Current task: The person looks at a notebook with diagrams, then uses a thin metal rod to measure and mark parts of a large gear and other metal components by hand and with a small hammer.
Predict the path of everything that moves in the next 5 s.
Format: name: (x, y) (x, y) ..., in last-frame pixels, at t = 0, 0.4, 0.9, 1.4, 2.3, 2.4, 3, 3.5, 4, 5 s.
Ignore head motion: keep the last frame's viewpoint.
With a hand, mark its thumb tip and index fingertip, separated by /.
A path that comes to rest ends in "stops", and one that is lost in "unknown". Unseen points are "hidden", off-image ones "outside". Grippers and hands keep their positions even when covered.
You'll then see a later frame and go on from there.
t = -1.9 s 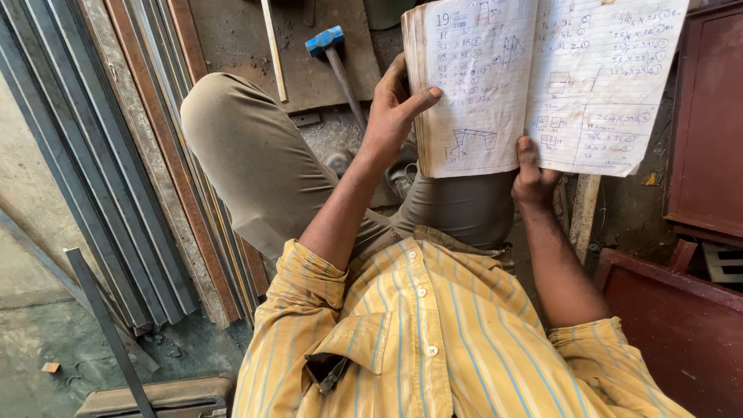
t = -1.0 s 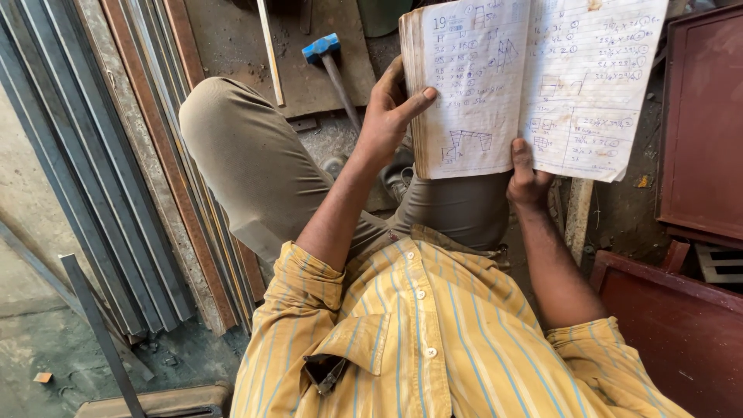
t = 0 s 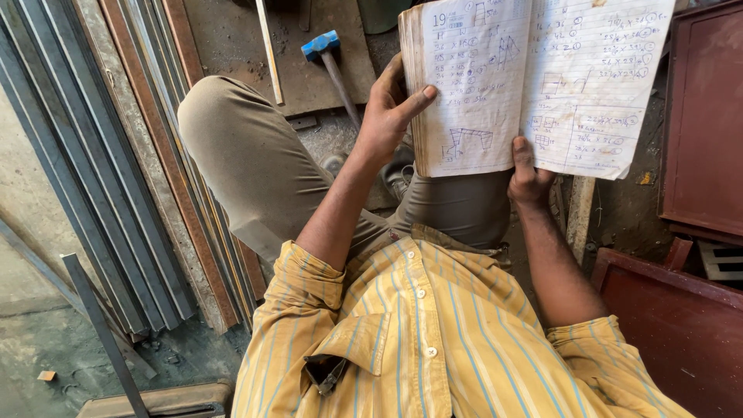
worn notebook with handwritten diagrams: (529, 86) (529, 86) (512, 86) (560, 71) hidden hidden hidden hidden hidden hidden
small blue-headed hammer: (332, 70) (332, 70) (332, 70) (332, 70) (332, 70) (331, 69) (322, 63) (317, 59) (297, 32) outside
thin square metal rod: (269, 49) (269, 49) (269, 49) (269, 49) outside outside outside outside outside (208, 5)
left hand: (435, 92)/(415, 50) (436, 91)/(416, 49) (440, 89)/(420, 49) (454, 79)/(460, 60) outside outside outside (250, 82)/(265, 93) (236, 18)/(234, 24) (247, 106)/(264, 112)
right hand: (519, 142)/(537, 117) (521, 143)/(538, 116) (520, 144)/(543, 114) (595, 116)/(597, 92) (600, 25)/outside outside (347, 91)/(348, 83) (350, 106)/(351, 105) (326, 64)/(330, 71) outside

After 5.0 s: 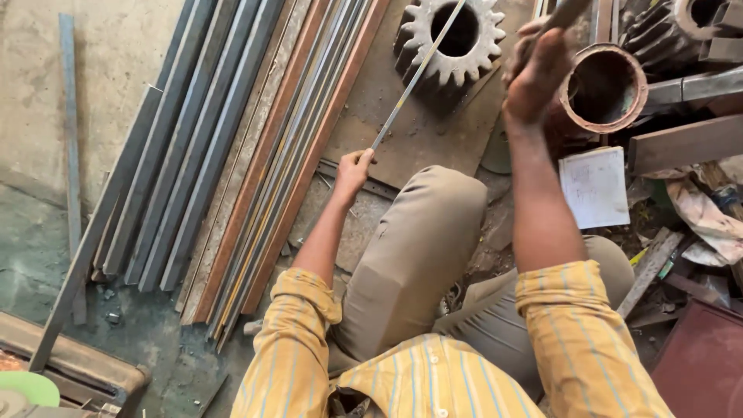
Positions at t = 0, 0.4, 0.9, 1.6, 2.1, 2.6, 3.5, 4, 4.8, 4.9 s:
small blue-headed hammer: (567, 12) (482, 78) (484, 79) (487, 79) (496, 82) (569, 42) hidden hidden (503, 64) (506, 62)
thin square metal rod: (416, 77) (377, 116) (398, 180) (413, 105) (454, 58) (425, 81) (412, 102) (411, 100) (434, 23) (419, 66)
left hand: (372, 151)/(374, 162) (359, 141)/(349, 149) (462, 69)/(457, 61) (352, 203)/(348, 193) (401, 123)/(408, 129) (369, 157)/(365, 156) (347, 202)/(346, 202) (344, 200)/(343, 200) (407, 81)/(406, 74) (408, 94)/(411, 101)
right hand: (549, 44)/(524, 50) (488, 119)/(485, 138) (472, 135)/(479, 133) (484, 128)/(481, 147) (485, 130)/(480, 149) (558, 83)/(527, 105) (577, 35)/(556, 41) outside (502, 112)/(504, 127) (503, 111)/(505, 126)

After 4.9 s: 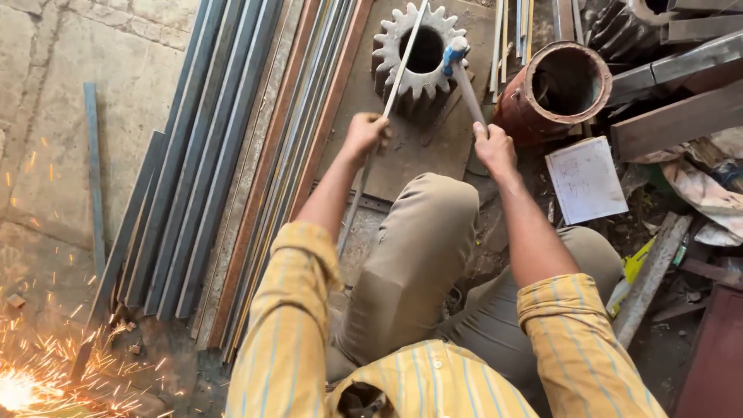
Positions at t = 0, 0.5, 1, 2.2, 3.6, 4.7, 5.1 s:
small blue-headed hammer: (463, 79) (462, 84) (457, 75) (485, 46) (455, 88) (447, 68) (456, 85)
thin square metal rod: (392, 93) (417, 85) (514, 44) (358, 116) (417, 80) (501, 50) (398, 75)
left hand: (388, 119)/(391, 125) (415, 87)/(437, 95) (498, 64)/(543, 64) (321, 197)/(314, 203) (404, 145)/(422, 151) (474, 34)/(527, 29) (386, 127)/(387, 142)
right hand: (477, 123)/(483, 136) (474, 127)/(480, 143) (483, 131)/(483, 143) (481, 72)/(466, 86) (469, 135)/(469, 161) (466, 137)/(468, 157) (472, 133)/(469, 162)

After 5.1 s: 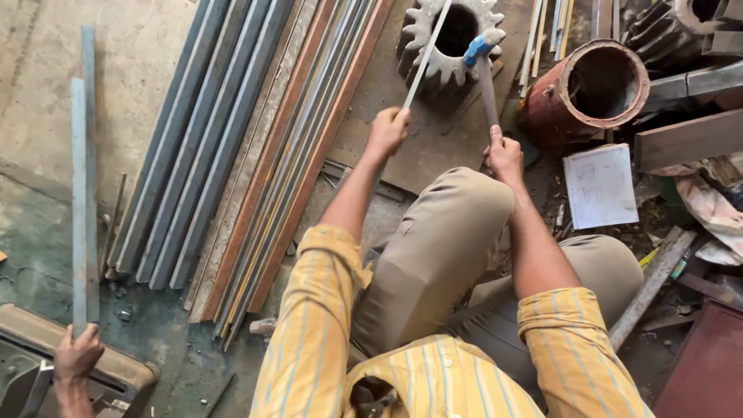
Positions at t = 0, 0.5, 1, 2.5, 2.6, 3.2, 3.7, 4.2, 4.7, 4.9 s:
small blue-headed hammer: (485, 74) (526, 52) (491, 41) (479, 68) (478, 71) (493, 72) (528, 27) (480, 59) (471, 51) (471, 60)
thin square metal rod: (426, 56) (387, 113) (387, 117) (631, 52) (623, 52) (438, 80) (412, 73) (416, 85) (573, 57) (606, 55)
left hand: (406, 110)/(405, 126) (333, 220)/(334, 234) (329, 238)/(329, 249) (599, 31)/(653, 97) (586, 39)/(644, 84) (423, 124)/(422, 142) (378, 149)/(379, 164) (391, 161)/(386, 177) (550, 68)/(586, 20) (579, 51)/(617, 23)
right hand: (496, 127)/(488, 157) (531, 81)/(513, 105) (487, 86)/(485, 111) (483, 136)/(492, 136) (484, 135)/(491, 137) (505, 121)/(496, 152) (512, 59)/(496, 74) (499, 108)/(503, 132) (487, 129)/(495, 134) (476, 134)/(493, 113)

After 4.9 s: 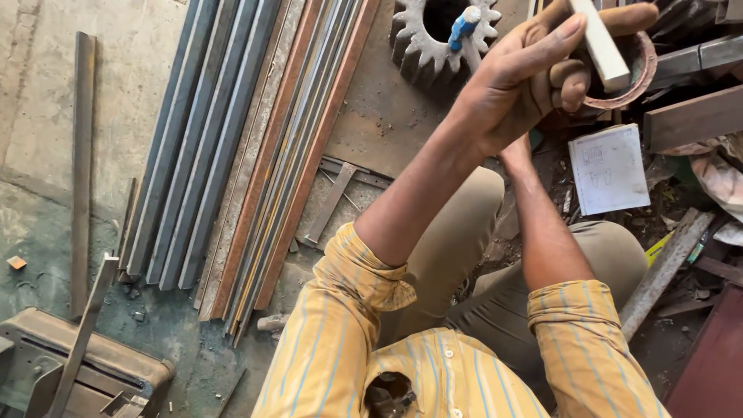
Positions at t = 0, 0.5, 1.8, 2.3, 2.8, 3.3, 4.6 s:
small blue-headed hammer: (469, 46) (472, 52) (473, 55) (476, 61) (528, 17) (518, 8) (477, 42)
thin square metal rod: (594, 29) (609, 35) (400, 91) (430, 36) (402, 68) (392, 87) (373, 92)
left hand: (564, 26)/outside (575, 3)/(615, 45) (353, 192)/(357, 209) (406, 84)/(408, 93) (363, 138)/(367, 146) (345, 178)/(348, 183) (311, 227)/(313, 229)
right hand: (477, 123)/(495, 100) (495, 116)/(504, 99) (495, 105)/(491, 136) (499, 112)/(495, 141) (524, 62)/(506, 80) (521, 42)/(503, 66) (497, 96)/(511, 104)

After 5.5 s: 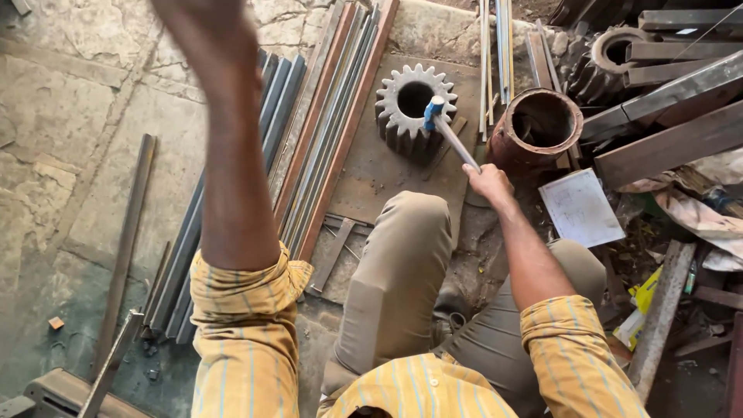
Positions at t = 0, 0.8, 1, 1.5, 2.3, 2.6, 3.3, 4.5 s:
small blue-headed hammer: (447, 131) (445, 130) (447, 130) (442, 126) (446, 130) (446, 134) (495, 93) hidden
thin square metal rod: hidden (479, 90) (481, 86) (457, 83) (394, 154) (416, 122) (411, 150) (393, 181)
left hand: outside (483, 131)/(516, 126) (486, 118)/(521, 120) (458, 105)/(512, 131) (377, 218)/(376, 229) (401, 175)/(399, 185) (374, 222)/(379, 225) (335, 302)/(334, 298)
right hand: (465, 164)/(478, 173) (470, 163)/(480, 169) (470, 165)/(481, 173) (472, 167)/(484, 177) (467, 167)/(481, 184) (466, 169)/(478, 189) (496, 120)/(489, 133) (525, 72)/(511, 85)

